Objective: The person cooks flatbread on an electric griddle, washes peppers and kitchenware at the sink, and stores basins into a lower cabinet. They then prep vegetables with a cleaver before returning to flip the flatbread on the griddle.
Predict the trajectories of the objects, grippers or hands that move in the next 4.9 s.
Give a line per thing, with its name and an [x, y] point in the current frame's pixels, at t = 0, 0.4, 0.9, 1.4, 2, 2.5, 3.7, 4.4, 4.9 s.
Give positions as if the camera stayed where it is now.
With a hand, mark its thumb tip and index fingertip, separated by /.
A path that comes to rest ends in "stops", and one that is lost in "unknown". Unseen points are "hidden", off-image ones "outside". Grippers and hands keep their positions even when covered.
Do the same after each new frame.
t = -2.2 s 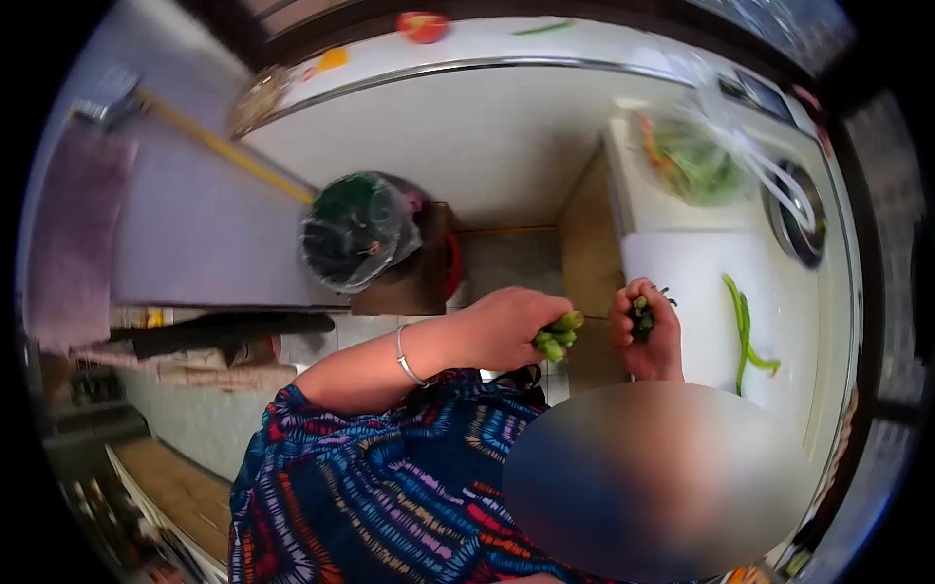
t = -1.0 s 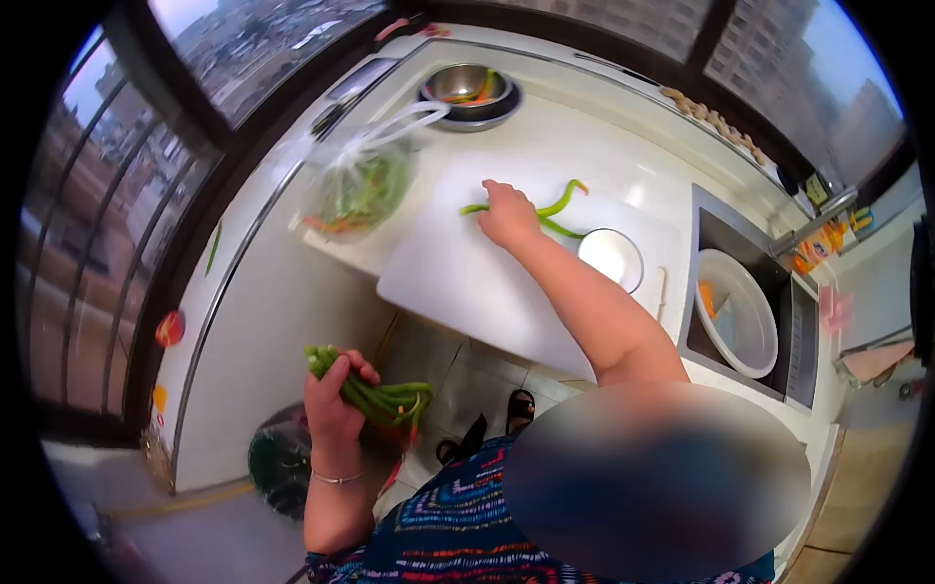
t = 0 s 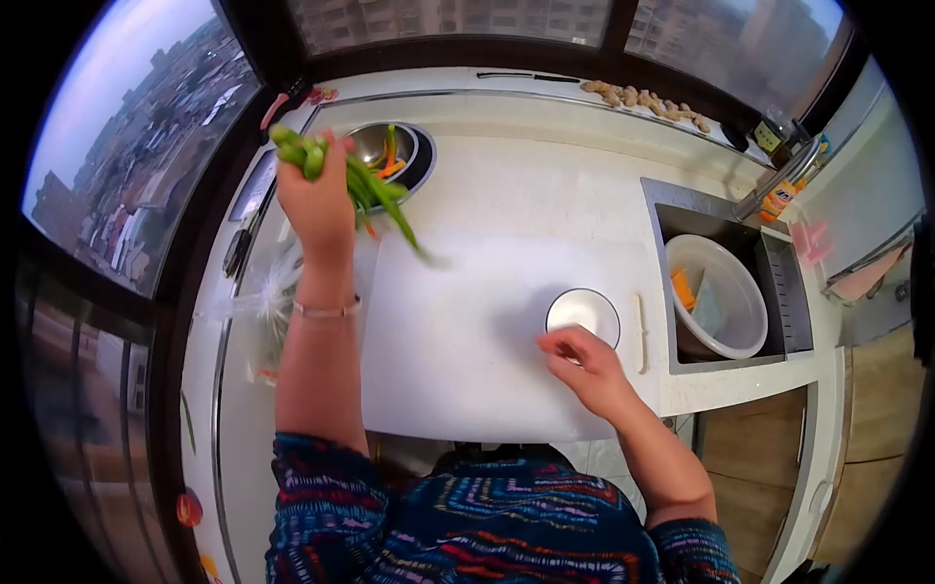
bunch of green peppers: [339, 169] [358, 131] [392, 161] [392, 161] hidden hidden hidden hidden hidden
left hand: [341, 142]/[323, 136] [394, 127]/[386, 104] [525, 163]/[525, 110] [741, 473]/[785, 457] [778, 572]/[796, 569] outside unknown
right hand: [549, 364]/[543, 344] [638, 415]/[636, 402] [648, 404]/[624, 398] [738, 491]/[740, 465] [753, 580]/[767, 553] outside unknown

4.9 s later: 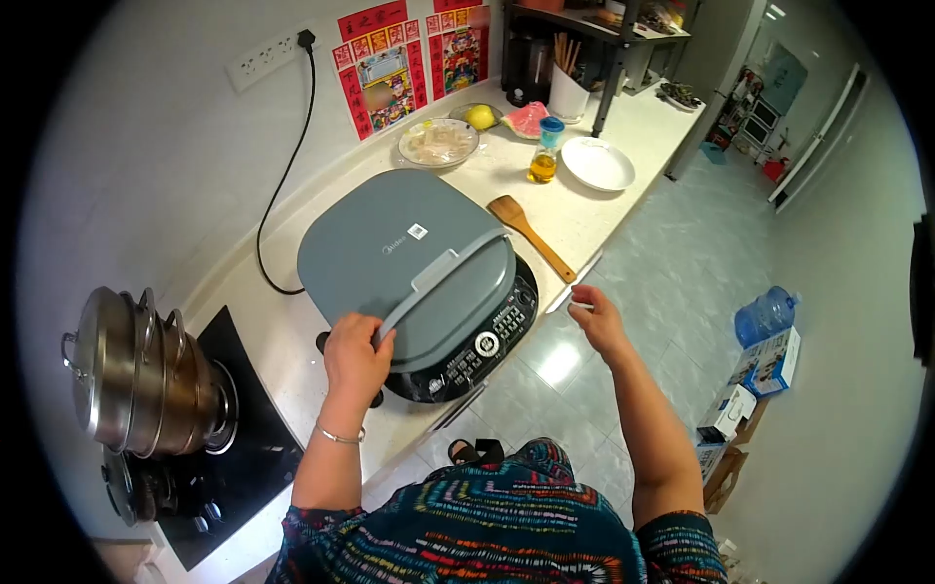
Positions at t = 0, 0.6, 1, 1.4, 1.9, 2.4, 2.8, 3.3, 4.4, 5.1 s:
gray griddle lid: [405, 266] [407, 260] [337, 158] [311, 166] [309, 166] stops
wooden spatula: [530, 237] [528, 227] [531, 224] [490, 221] [499, 247] [497, 256] [489, 282] [487, 279] [435, 272] [452, 211]
round flatbread: hidden hidden [415, 274] [415, 274] [415, 274] [395, 270] [396, 273] [388, 268] [389, 262] [410, 277]
left hand: [389, 335]/[377, 331] [370, 316]/[353, 328] [254, 143]/[250, 160] [218, 120]/[228, 125] [205, 128]/[209, 130] [380, 225]/[367, 204] [413, 296]/[402, 261] [429, 307]/[419, 269] [338, 304]/[319, 276] [231, 276]/[218, 266]
right hand: [569, 308]/[574, 291] [564, 253]/[559, 244] [595, 247]/[586, 229] [526, 216]/[526, 219] [545, 226]/[537, 221] [544, 245]/[535, 237] [544, 273]/[537, 266] [541, 281]/[532, 268] [441, 275]/[439, 274] [503, 252]/[497, 241]

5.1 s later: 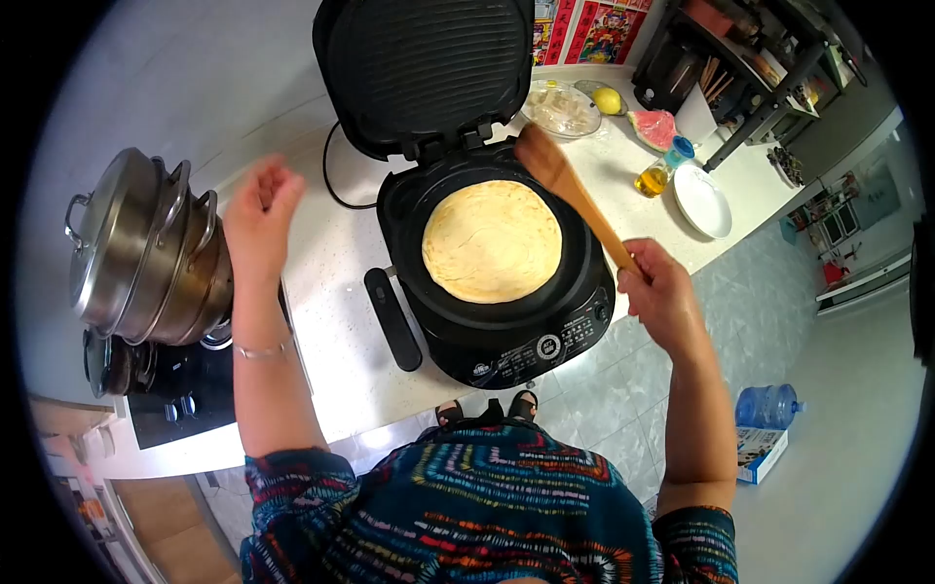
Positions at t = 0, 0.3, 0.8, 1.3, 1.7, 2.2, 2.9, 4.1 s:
gray griddle lid: [425, 64] [425, 64] [426, 54] [453, 47] [452, 54] [459, 57] [456, 73] [460, 71]
wooden spatula: [580, 201] [562, 271] [646, 274] [628, 235] [625, 211] stops
oil spray bottle with blue top: [663, 168] [663, 168] [663, 168] [663, 168] [663, 168] [684, 167] [652, 227] [630, 209]
left hand: [296, 179]/[281, 161] [273, 32]/[277, 42] outside/[328, 12] [332, 9]/[340, 16] [295, 25]/[308, 29] [309, 25]/[319, 28] [343, 33]/[351, 47] [345, 33]/[348, 37]
right hand: [623, 275]/[620, 259] [615, 325]/[605, 327] [661, 333]/[654, 325] [644, 277]/[650, 263] [674, 171]/[705, 141] [696, 155]/[713, 129] [629, 211]/[659, 155] [613, 184]/[623, 142]

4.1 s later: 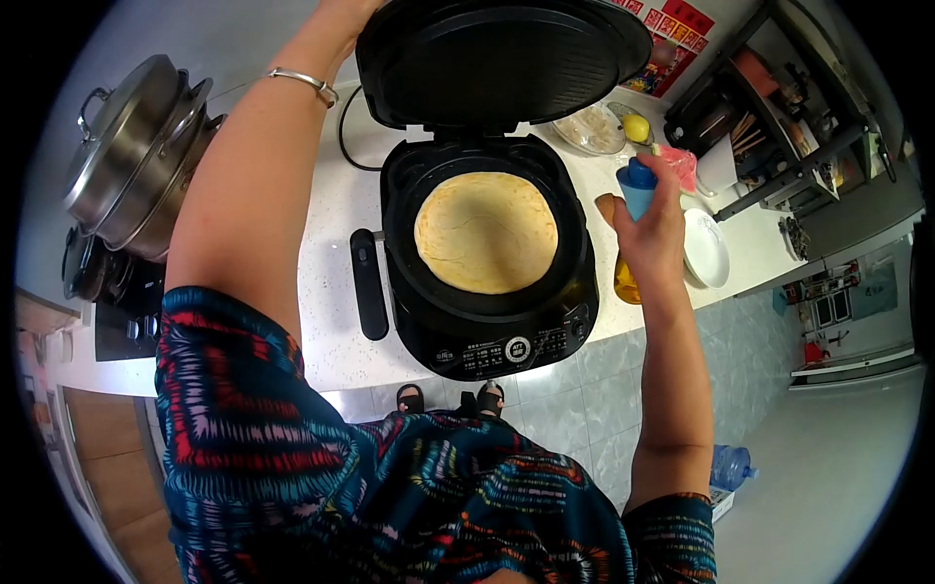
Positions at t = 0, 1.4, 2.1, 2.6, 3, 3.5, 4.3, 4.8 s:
gray griddle lid: [500, 55] [513, 66] [528, 208] [490, 233] [458, 251] hidden hidden hidden
oil spray bottle with blue top: [634, 231] [596, 234] [686, 227] [674, 226] [655, 325] hidden hidden hidden
left hand: outside outside/[389, 16] [425, 255]/[423, 246] [434, 292]/[420, 273] [227, 448]/[218, 434] [171, 530]/[172, 529] outside [140, 571]/[143, 572]
right hand: [622, 201]/[643, 162] [591, 217]/[609, 177] [688, 217]/[715, 202] [682, 212]/[708, 203] [672, 312]/[722, 290] [115, 402]/[91, 386] unknown

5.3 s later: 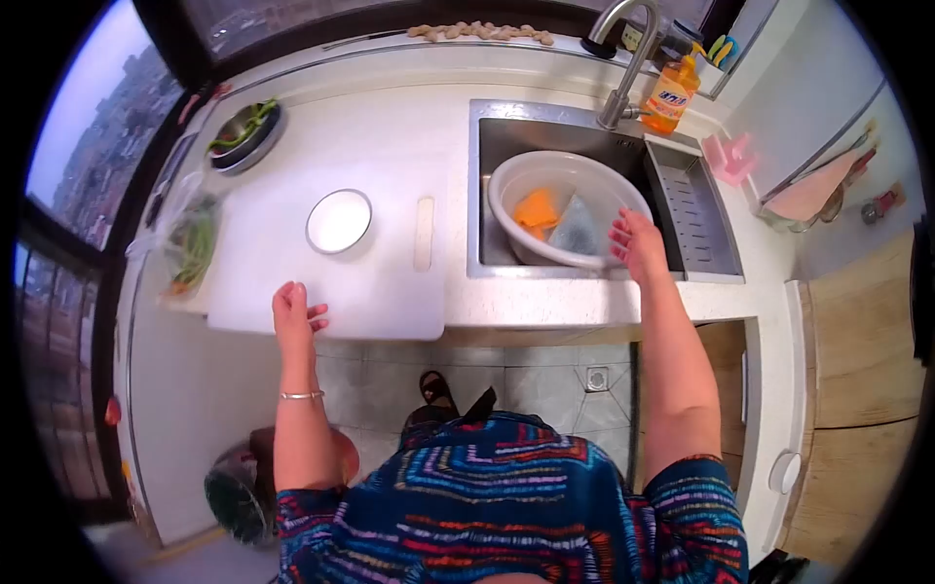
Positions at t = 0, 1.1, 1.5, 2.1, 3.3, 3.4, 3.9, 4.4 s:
gray scouring cloth: [577, 228] [579, 213] [630, 167] [650, 179] stops
orange dishcloth: [536, 213] [536, 213] [536, 213] [543, 206] [516, 202] [518, 194] [578, 214] [529, 241]
left hand: [299, 285]/[295, 285] [457, 157]/[449, 132] [554, 181]/[548, 170] [531, 183]/[524, 194] [511, 198]/[521, 204] [518, 189]/[530, 192] [519, 189]/[504, 174] [502, 202]/[498, 204]
right hand: [626, 214]/[619, 214] [576, 194]/[576, 195] [643, 131]/[650, 135] [559, 189]/[569, 190] [519, 195]/[534, 197] [519, 182]/[532, 192] [593, 191]/[593, 196] [540, 243]/[529, 239]

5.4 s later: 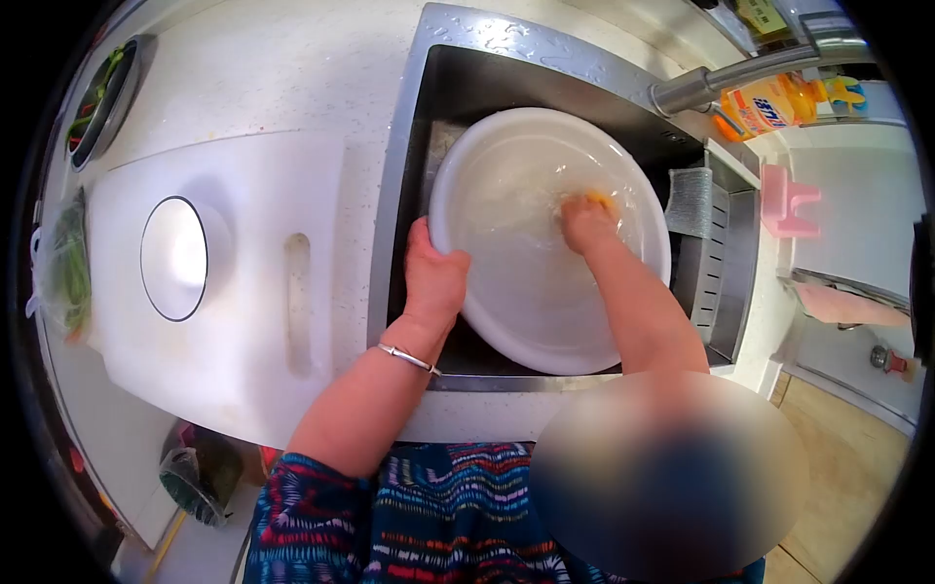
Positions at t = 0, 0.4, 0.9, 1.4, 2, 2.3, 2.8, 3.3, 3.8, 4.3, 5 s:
orange dishcloth: [596, 206] [523, 247] [612, 241] [539, 246] [530, 232] [553, 209] [517, 234] [546, 244] [583, 225] [564, 236] hidden
left hand: [460, 255]/[449, 217] [457, 252]/[445, 220] [459, 250]/[449, 216] [450, 245]/[421, 199] [524, 187]/[546, 210] [547, 207]/[564, 205] [518, 199]/[527, 213] [531, 192]/[513, 175] [548, 196]/[572, 233] [565, 272]/[558, 265] [543, 252]/[539, 247]
right hand: [573, 220]/[572, 213] [493, 260]/[485, 253] [634, 263]/[631, 262] [578, 239]/[571, 220] [513, 254]/[524, 236] [553, 182]/[549, 192] [503, 217]/[512, 241] [548, 239]/[552, 234] [639, 196]/[648, 197] [594, 271]/[579, 241] [561, 253]/[554, 231]

